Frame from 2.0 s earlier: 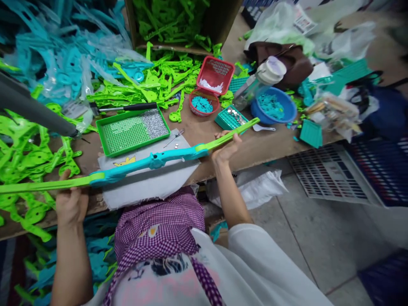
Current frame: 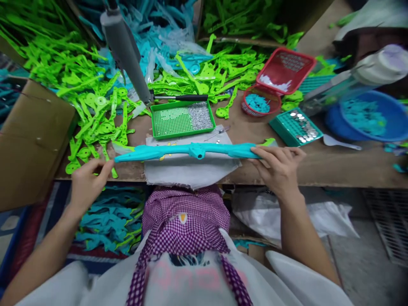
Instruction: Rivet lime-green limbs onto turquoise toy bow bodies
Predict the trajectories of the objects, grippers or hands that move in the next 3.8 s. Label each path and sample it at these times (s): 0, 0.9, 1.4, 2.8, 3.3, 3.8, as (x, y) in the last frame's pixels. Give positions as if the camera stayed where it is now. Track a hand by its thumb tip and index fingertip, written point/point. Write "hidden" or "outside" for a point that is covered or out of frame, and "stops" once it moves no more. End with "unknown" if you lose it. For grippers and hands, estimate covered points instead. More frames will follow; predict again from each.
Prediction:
turquoise toy bow with lime-green limbs: (196, 151) (201, 140) (202, 133) (198, 162) (212, 170) (123, 233)
right hand: (250, 156)/(247, 149) (254, 143)/(251, 136) (257, 131)/(252, 126) (257, 153)/(267, 146) (338, 146)/(309, 151) (240, 189)/(216, 188)

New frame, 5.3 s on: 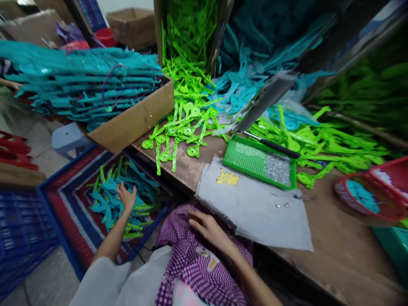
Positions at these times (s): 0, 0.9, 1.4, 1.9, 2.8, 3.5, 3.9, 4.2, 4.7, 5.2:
turquoise bow body without limbs: hidden (85, 52) (106, 25) (160, 101) (275, 177) (305, 157) (296, 148) stops
left hand: (135, 186)/(124, 180) (99, 61)/(75, 62) (118, 85)/(83, 49) (150, 132)/(137, 119) (147, 177)/(137, 162) (286, 195)/(281, 180) (276, 188)/(270, 172) stops
right hand: (189, 219)/(184, 212) (212, 209)/(203, 208) (211, 207)/(201, 205) (187, 161)/(188, 144) (259, 176)/(260, 178) (353, 195)/(337, 192) (301, 204)/(293, 198) (290, 203)/(282, 200) stops

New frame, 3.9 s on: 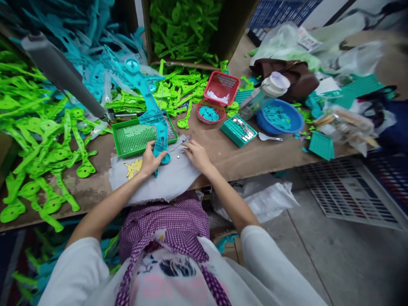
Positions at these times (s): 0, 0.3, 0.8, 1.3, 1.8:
right hand: (186, 150)/(182, 149) (183, 154)/(180, 154) (182, 151)/(180, 152) (182, 152)/(182, 153) (163, 142)/(161, 144)

